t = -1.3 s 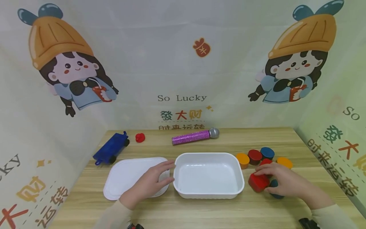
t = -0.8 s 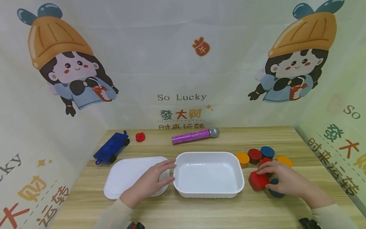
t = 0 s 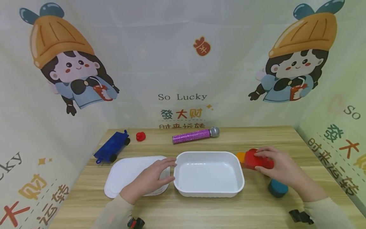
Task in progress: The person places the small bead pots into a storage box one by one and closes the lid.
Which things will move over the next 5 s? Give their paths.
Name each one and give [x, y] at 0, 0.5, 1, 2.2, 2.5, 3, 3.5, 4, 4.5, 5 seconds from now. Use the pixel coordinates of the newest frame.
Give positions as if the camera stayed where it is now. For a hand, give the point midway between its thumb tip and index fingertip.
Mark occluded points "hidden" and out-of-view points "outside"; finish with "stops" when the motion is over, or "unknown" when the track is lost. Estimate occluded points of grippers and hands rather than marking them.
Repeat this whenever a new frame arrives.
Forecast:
red square bead pot: [253, 160] [230, 160] [207, 165] [187, 167] stops
right hand: [245, 159] [223, 158] [202, 162] [184, 164] [188, 163] [213, 166] [239, 165] [255, 172] [265, 180] [265, 183]

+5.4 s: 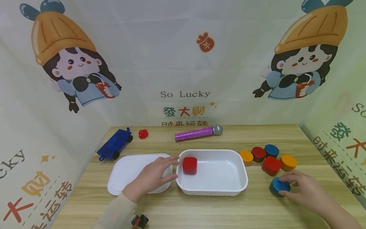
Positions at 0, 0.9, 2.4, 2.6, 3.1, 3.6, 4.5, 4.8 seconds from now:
blue round bead pot: [280, 187] [242, 170] [189, 181] stops
right hand: [266, 183] [234, 168] [184, 178] [183, 178] [186, 177] [208, 163] [235, 153] [235, 155]

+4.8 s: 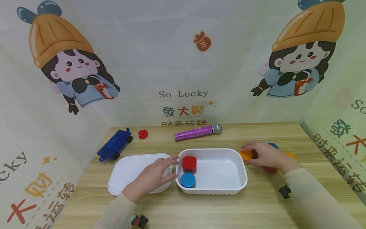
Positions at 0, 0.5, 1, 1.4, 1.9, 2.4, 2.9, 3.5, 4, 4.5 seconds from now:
orange round bead pot: [246, 156] [247, 152] [242, 147] [231, 151] [214, 162] [205, 166] stops
right hand: [235, 154] [237, 150] [232, 147] [223, 151] [206, 159] [198, 163] [197, 163] [215, 159] [246, 158] [261, 160]

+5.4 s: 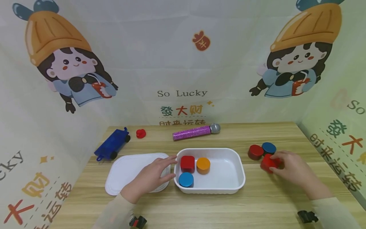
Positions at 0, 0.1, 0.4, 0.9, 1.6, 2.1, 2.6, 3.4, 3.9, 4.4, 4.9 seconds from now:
red square bead pot: [269, 163] [268, 164] [267, 163] [251, 158] [215, 174] [205, 179] [203, 180] stops
right hand: [259, 160] [260, 160] [257, 159] [242, 156] [209, 171] [200, 176] [198, 177] [225, 156] [242, 147] [245, 149] [244, 150]

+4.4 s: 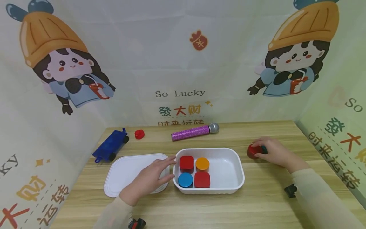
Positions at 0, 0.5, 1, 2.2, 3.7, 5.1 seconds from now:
red round bead pot: [254, 151] [254, 152] [246, 149] [219, 179] stops
right hand: [244, 148] [243, 149] [236, 147] [211, 175] [247, 152] [266, 155]

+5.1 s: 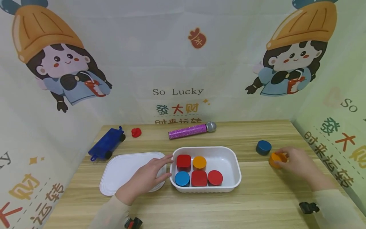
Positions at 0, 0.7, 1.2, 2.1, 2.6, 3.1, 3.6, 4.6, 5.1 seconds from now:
orange round bead pot: [278, 160] [251, 153] [223, 157] [214, 162] stops
blue round bead pot: [263, 148] [263, 148] [263, 148] [263, 148] [263, 148] [263, 148] [263, 148] [257, 150] [240, 151]
right hand: [263, 154] [238, 152] [214, 156] [205, 160] [208, 155] [234, 143] [252, 143] [246, 148] [232, 151]

